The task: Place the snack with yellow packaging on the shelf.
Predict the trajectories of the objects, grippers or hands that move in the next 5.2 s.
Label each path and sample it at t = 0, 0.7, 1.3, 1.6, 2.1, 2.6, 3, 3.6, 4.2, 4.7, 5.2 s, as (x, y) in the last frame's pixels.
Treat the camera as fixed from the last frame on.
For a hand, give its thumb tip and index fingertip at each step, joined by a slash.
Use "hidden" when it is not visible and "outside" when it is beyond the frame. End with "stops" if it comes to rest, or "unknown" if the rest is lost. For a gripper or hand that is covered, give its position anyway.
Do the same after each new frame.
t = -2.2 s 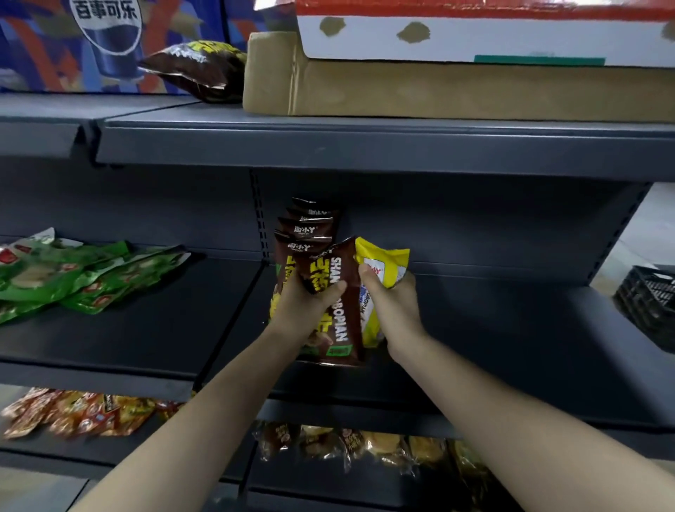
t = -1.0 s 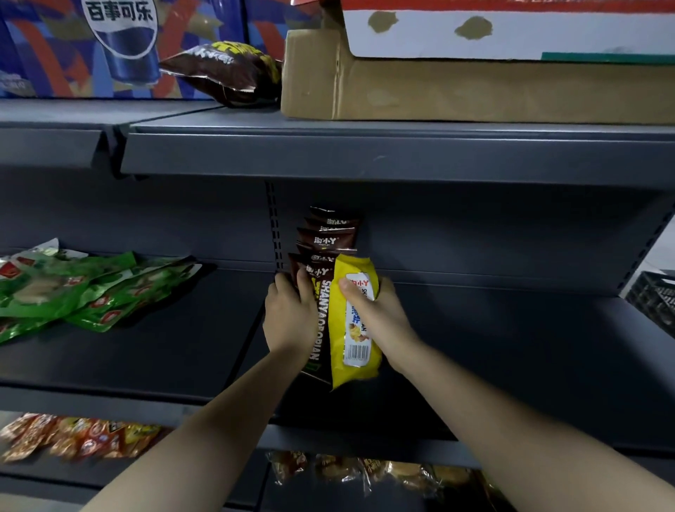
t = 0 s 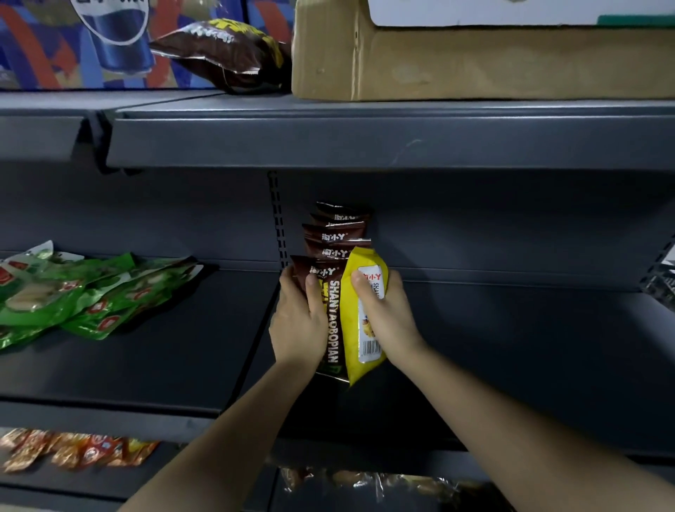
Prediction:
yellow snack bag: (364, 314) (409, 300) (442, 270) (430, 267) (390, 255) (387, 251) (387, 249) (390, 250) (383, 257) stops
left hand: (310, 274)/(297, 265) (356, 316)/(349, 275) (480, 285)/(436, 238) (466, 295)/(401, 254) (397, 278)/(384, 260) (402, 283)/(376, 239) (395, 278)/(369, 270) (394, 279)/(364, 246) (426, 310)/(406, 285) (569, 415)/(572, 376) outside
right hand: (357, 268)/(364, 272) (417, 255)/(414, 263) (482, 222)/(423, 235) (466, 218)/(424, 237) (390, 270)/(391, 258) (391, 257)/(392, 259) (373, 263)/(372, 232) (398, 269)/(383, 239) (434, 277)/(423, 254) (609, 378)/(588, 346) outside

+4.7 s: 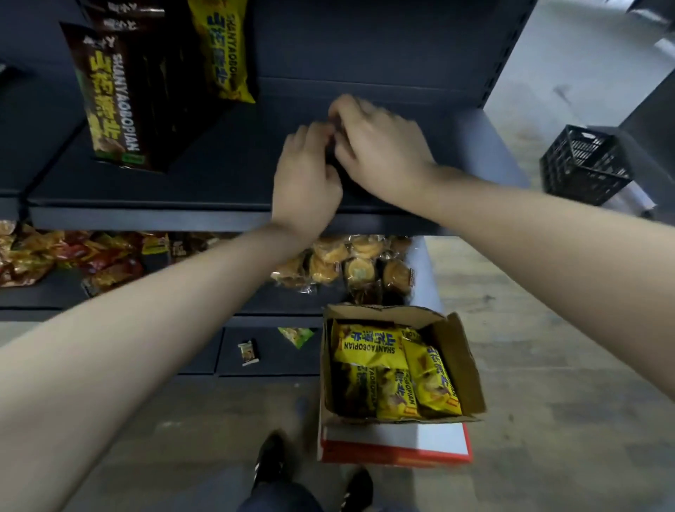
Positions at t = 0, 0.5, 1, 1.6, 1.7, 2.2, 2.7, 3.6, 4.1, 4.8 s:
yellow snack bag: (367, 346) (367, 346) (386, 349) (376, 338) (378, 338) (360, 348) (365, 356) (333, 311) (274, 245) (182, 66)
yellow snack bag: (395, 391) (395, 391) (396, 387) (395, 382) (397, 381) (399, 365) (394, 361) (378, 312) (322, 248) (237, 95)
left hand: (312, 167)/(328, 139) (365, 361)/(389, 332) (361, 356)/(376, 322) (376, 349)/(364, 323) (384, 343)/(364, 328) (372, 352)/(361, 352) (372, 300)/(372, 322) (312, 301)/(326, 300) (250, 228)/(258, 235) (218, 101)/(230, 95)
right hand: (338, 128)/(337, 107) (403, 347)/(397, 337) (391, 370)/(411, 353) (393, 367)/(420, 349) (389, 363)/(420, 356) (384, 367)/(408, 358) (368, 324)/(376, 331) (348, 299)/(355, 279) (296, 215)/(291, 209) (238, 72)/(227, 91)

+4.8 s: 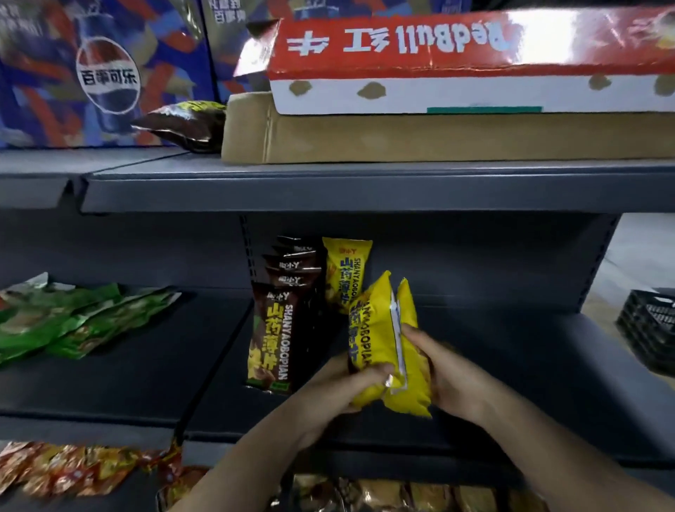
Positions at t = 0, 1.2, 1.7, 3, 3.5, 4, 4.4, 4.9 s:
yellow snack bag: (370, 338) (347, 282) (346, 286) (342, 258) stops
yellow snack bag: (407, 354) (374, 307) (382, 304) (346, 301) (342, 304) (344, 305) (348, 310) (344, 303)
left hand: (399, 366)/(395, 349) (359, 301)/(336, 267) (354, 320)/(339, 285) (366, 326)/(322, 284) (364, 327)/(323, 300) (366, 327)/(325, 306) (350, 352)/(342, 307) (260, 322)/(268, 323)
right hand: (399, 328)/(378, 334) (360, 298)/(373, 293) (371, 295)/(379, 294) (341, 274)/(346, 264) (340, 264)/(353, 241) (330, 276)/(338, 265) (330, 279)/(337, 273) (270, 346)/(284, 300)

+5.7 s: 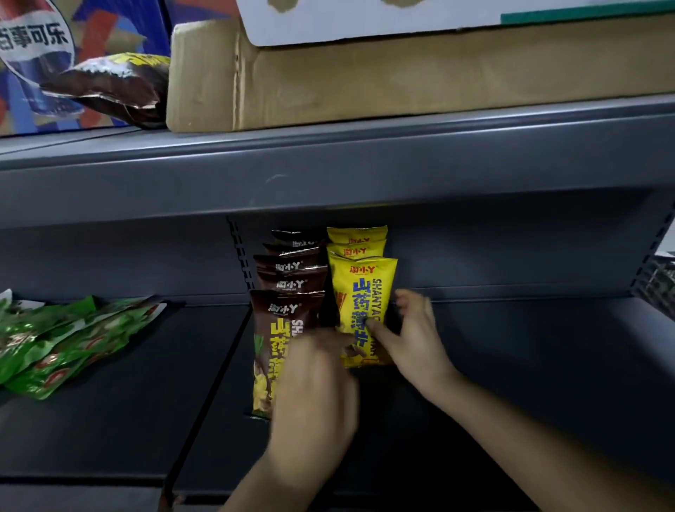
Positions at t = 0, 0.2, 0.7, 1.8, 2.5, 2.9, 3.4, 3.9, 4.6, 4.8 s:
yellow snack bag: (362, 311) (361, 305) (359, 304) (354, 275) stops
left hand: (337, 366)/(344, 330) (370, 364)/(359, 319) (365, 348)/(335, 301) (478, 482)/(465, 418) outside outside outside outside outside outside
right hand: (365, 322)/(391, 295) (365, 336)/(374, 292) (361, 337)/(368, 308) (492, 416)/(468, 405) outside outside outside outside outside outside

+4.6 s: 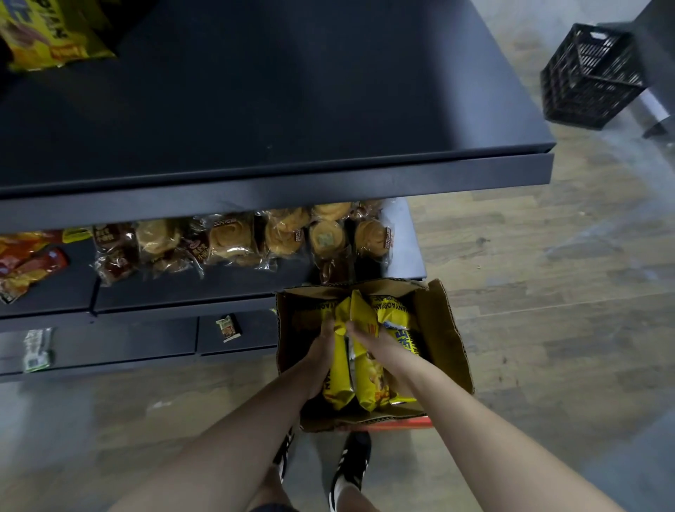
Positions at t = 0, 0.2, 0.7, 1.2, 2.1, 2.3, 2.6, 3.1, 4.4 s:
yellow snack bag: (337, 359) (344, 354) (335, 332) (246, 296) outside outside outside outside outside
yellow snack bag: (365, 354) (377, 348) (383, 350) (300, 351) outside outside outside outside outside
left hand: (331, 313)/(340, 329) (348, 318)/(360, 319) (340, 306)/(341, 295) (193, 234)/(206, 217) outside (5, 13)/outside (66, 39)/outside (112, 86)/outside outside
right hand: (345, 318)/(366, 321) (354, 309)/(358, 312) (373, 295)/(346, 301) (239, 271)/(246, 242) outside outside outside outside outside

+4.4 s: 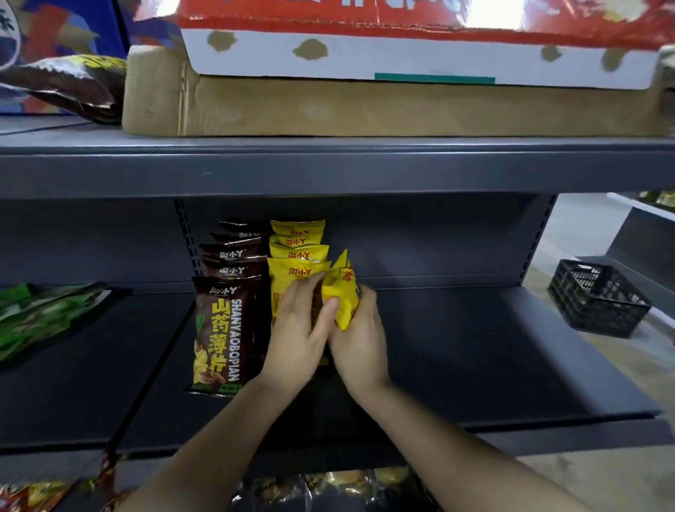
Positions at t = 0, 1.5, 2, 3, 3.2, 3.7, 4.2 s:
yellow snack bag: (340, 292) (306, 314) (301, 317) (292, 332) stops
left hand: (338, 296)/(326, 269) (298, 299)/(270, 266) (311, 342)/(266, 308) (219, 337)/(170, 300) (231, 334)/(187, 307) (232, 328)/(211, 312) (230, 331)/(194, 297)
right hand: (321, 299)/(346, 287) (279, 351)/(307, 300) (289, 343)/(305, 311) (297, 321)/(325, 268) (270, 369)/(272, 307) (269, 357)/(270, 309) (272, 348)/(281, 326)

